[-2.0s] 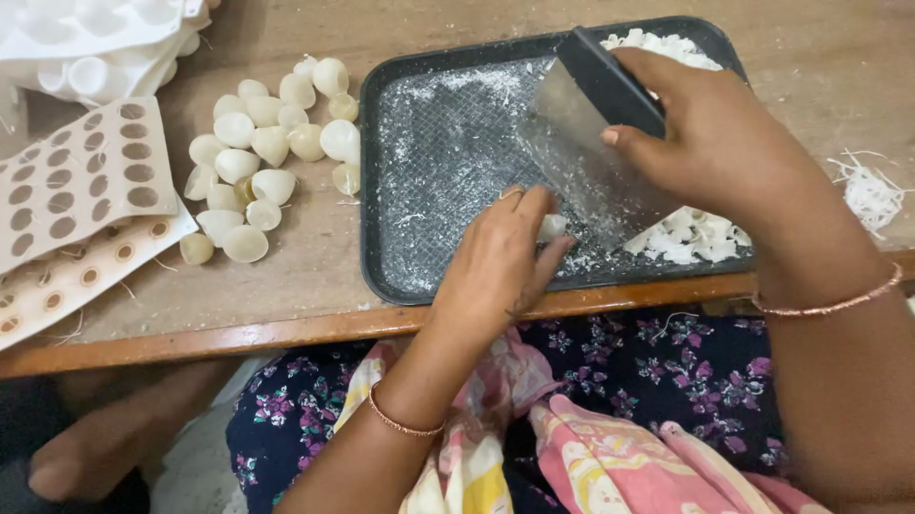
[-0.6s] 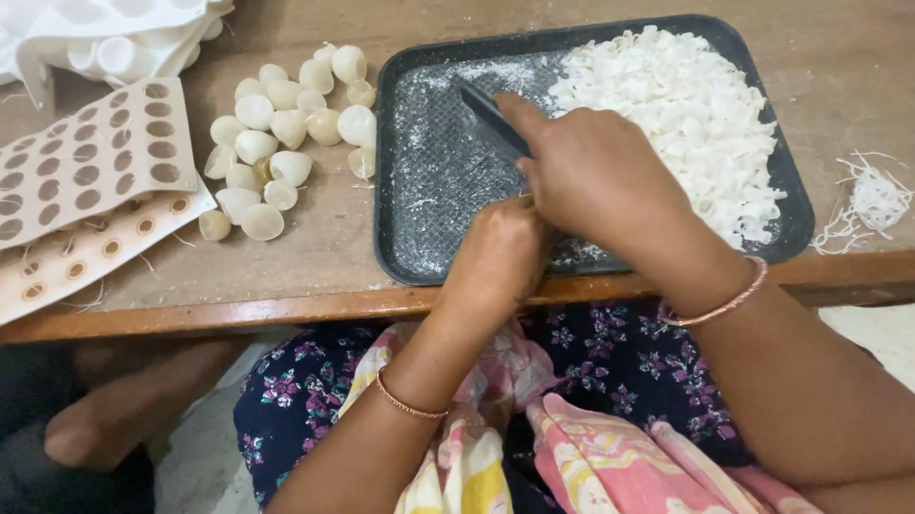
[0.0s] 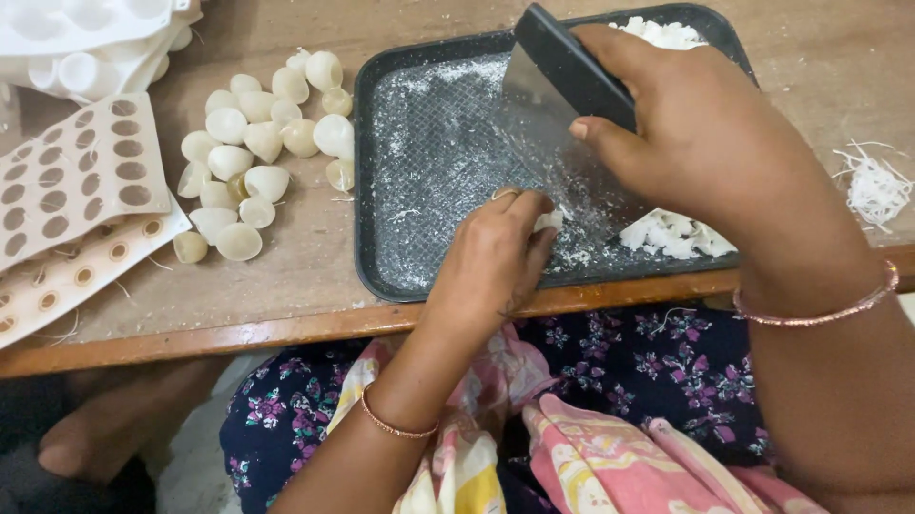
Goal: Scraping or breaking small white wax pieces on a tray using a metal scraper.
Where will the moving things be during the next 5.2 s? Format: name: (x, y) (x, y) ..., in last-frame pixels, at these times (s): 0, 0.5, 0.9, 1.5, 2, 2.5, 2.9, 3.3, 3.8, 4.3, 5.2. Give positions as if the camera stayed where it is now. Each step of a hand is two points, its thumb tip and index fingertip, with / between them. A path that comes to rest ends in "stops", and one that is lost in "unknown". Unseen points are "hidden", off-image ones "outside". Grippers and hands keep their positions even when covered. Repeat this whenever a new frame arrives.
metal scraper with black handle: (572, 121) (532, 118) (483, 123) (552, 118) (534, 121) (499, 124) (558, 127) (562, 127) (543, 125) (503, 127) (563, 135)
left hand: (552, 230)/(546, 211) (545, 230)/(539, 219) (542, 228)/(535, 217) (539, 232)/(536, 205) (539, 227)/(532, 219) (535, 233)/(534, 208) (542, 228)/(530, 208) (537, 228)/(542, 210) (541, 228)/(533, 225) (529, 234)/(535, 202) (544, 232)/(529, 219)
right hand: (575, 129)/(570, 41) (554, 152)/(549, 52) (512, 161)/(496, 76) (570, 124)/(568, 35) (556, 145)/(549, 51) (522, 155)/(516, 72) (573, 131)/(567, 63) (579, 127)/(578, 54) (559, 142)/(555, 64) (526, 158)/(523, 76) (575, 149)/(575, 72)

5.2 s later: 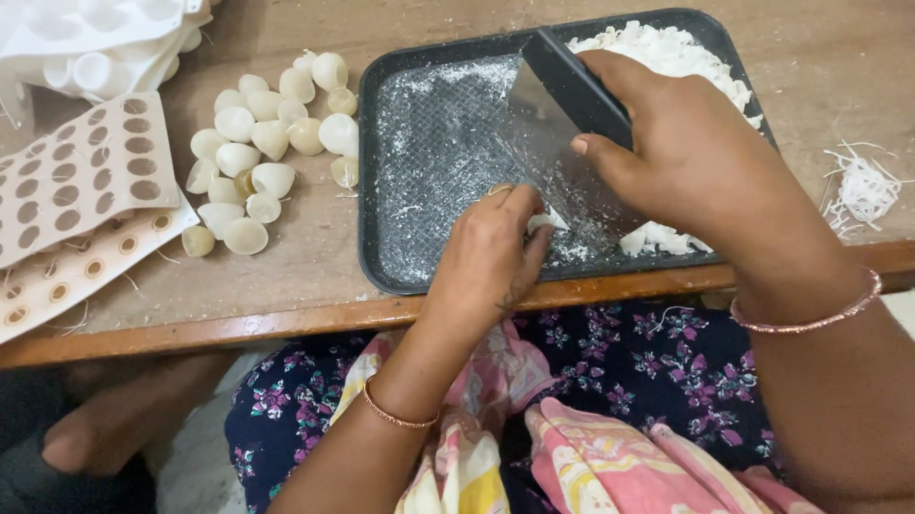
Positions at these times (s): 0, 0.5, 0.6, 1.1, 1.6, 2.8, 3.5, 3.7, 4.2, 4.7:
metal scraper with black handle: (568, 131) (563, 134) (557, 133) (530, 128) (524, 121) (559, 115) (505, 119) (548, 132) (556, 121) (556, 126)
right hand: (579, 145)/(580, 70) (574, 153)/(574, 75) (567, 156)/(563, 78) (552, 155)/(550, 75) (544, 152)/(547, 71) (572, 132)/(580, 50) (522, 137)/(531, 62) (558, 121)/(567, 64) (573, 128)/(584, 40) (574, 141)/(582, 55)

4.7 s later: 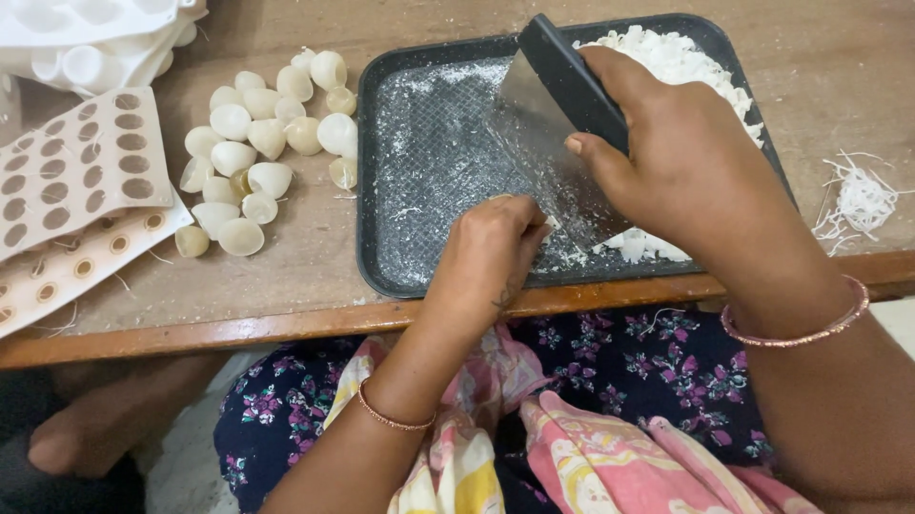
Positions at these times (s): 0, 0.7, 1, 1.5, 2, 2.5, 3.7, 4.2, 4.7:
metal scraper with black handle: (560, 128) (540, 136) (510, 140) (574, 134) (534, 135) (495, 144) (526, 138) (489, 138) (543, 125)
left hand: (546, 227)/(532, 224) (538, 231)/(535, 223) (535, 227)/(535, 223) (525, 234)/(528, 217) (533, 238)/(523, 234) (532, 239)/(523, 237) (534, 239)/(532, 236) stops
right hand: (578, 144)/(588, 58) (563, 166)/(563, 72) (534, 167)/(523, 85) (584, 137)/(581, 68) (553, 169)/(553, 80) (527, 191)/(520, 107) (551, 174)/(542, 84) (520, 171)/(505, 90) (559, 161)/(553, 70)

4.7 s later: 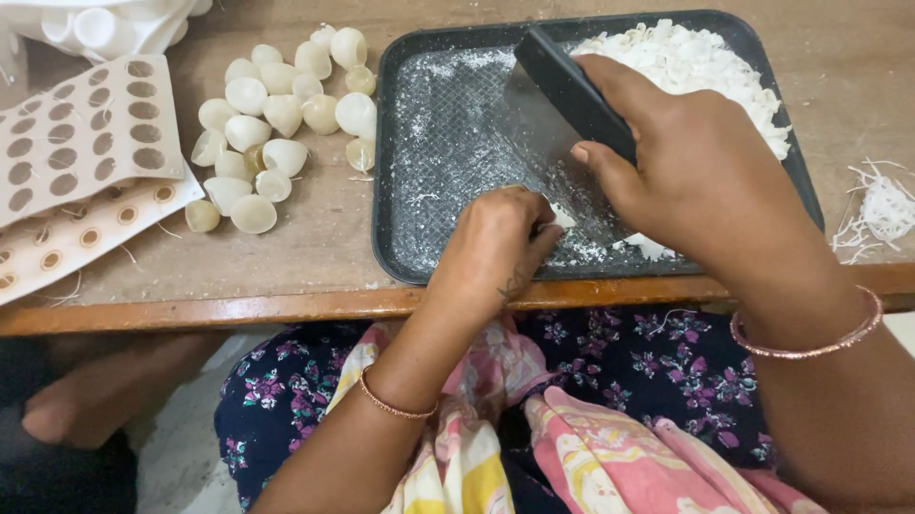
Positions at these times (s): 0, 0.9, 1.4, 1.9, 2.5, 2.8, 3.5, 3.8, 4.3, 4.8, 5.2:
metal scraper with black handle: (569, 117) (554, 133) (552, 138) (503, 131) (566, 121) (540, 140) (508, 125) (483, 121) (555, 123) (528, 125) (545, 128)
right hand: (583, 154)/(583, 61) (574, 170)/(575, 82) (574, 175)/(575, 84) (535, 177)/(523, 98) (583, 154)/(583, 62) (566, 179)/(558, 89) (538, 163)/(535, 80) (515, 169)/(505, 96) (574, 160)/(577, 70) (553, 165)/(548, 83) (563, 151)/(561, 68)

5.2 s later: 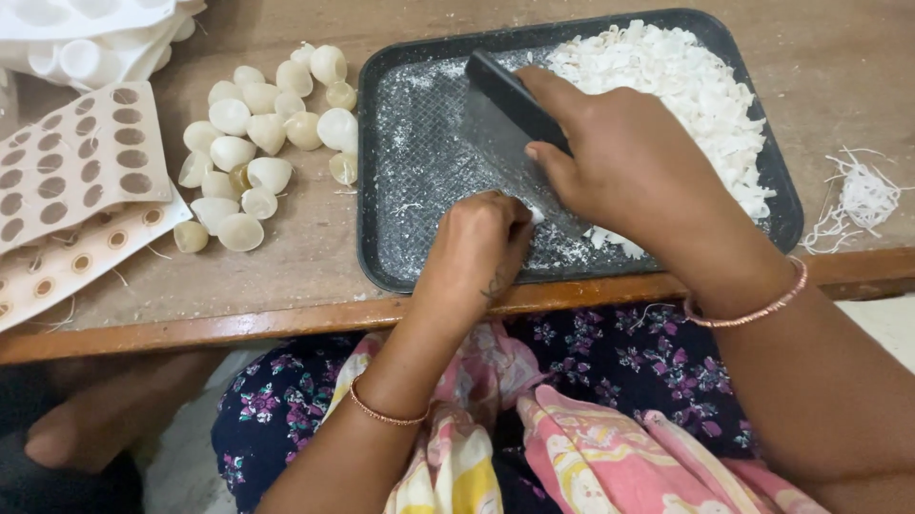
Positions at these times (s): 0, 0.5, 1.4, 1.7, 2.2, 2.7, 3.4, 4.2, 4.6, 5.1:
metal scraper with black handle: (515, 131) (499, 132) (477, 125) (501, 128) (490, 133) (479, 134) (460, 125) (486, 137) (514, 133) (537, 140)
right hand: (534, 154)/(527, 72) (530, 178)/(519, 84) (505, 165)/(491, 83) (526, 166)/(518, 77) (522, 186)/(512, 99) (515, 182)/(500, 101) (489, 170)/(478, 96) (518, 180)/(503, 92) (531, 163)/(521, 78) (546, 161)/(542, 87)

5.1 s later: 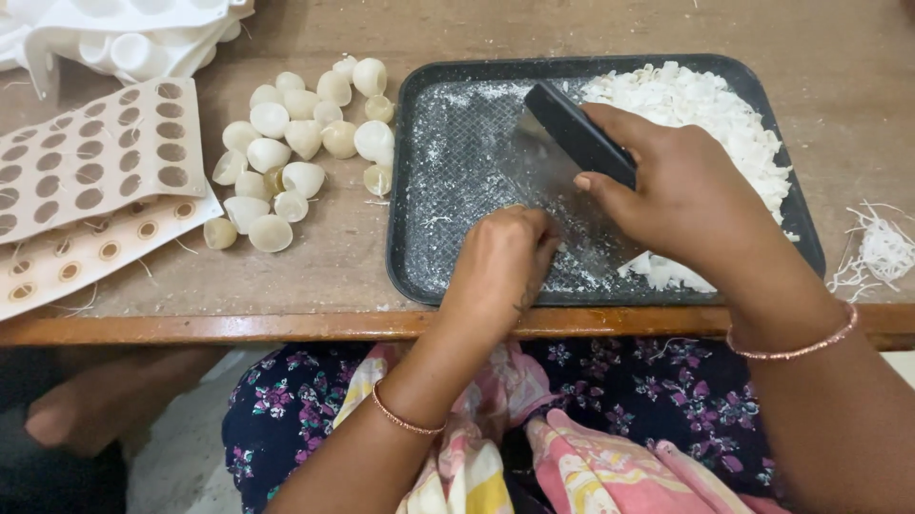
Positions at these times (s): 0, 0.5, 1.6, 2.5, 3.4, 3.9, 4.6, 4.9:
metal scraper with black handle: (575, 164) (600, 163) (567, 165) (533, 164) (588, 182) (667, 139) (637, 154) (616, 161)
small yellowish wax cone: (377, 178) (377, 178) (377, 178) (377, 178) (377, 178) (384, 176) (576, 254) (574, 254)
left hand: (555, 240)/(551, 235) (560, 243)/(561, 227) (559, 245)/(551, 241) (549, 243)/(546, 237) (332, 163)/(331, 137) (397, 171)/(378, 170) (580, 265)/(583, 238) (573, 261)/(574, 237)
right hand: (582, 185)/(583, 115) (614, 156)/(619, 89) (588, 199)/(584, 118) (563, 207)/(558, 131) (603, 197)/(593, 125) (687, 136)/(711, 63) (654, 163)/(670, 101) (625, 175)/(635, 105)

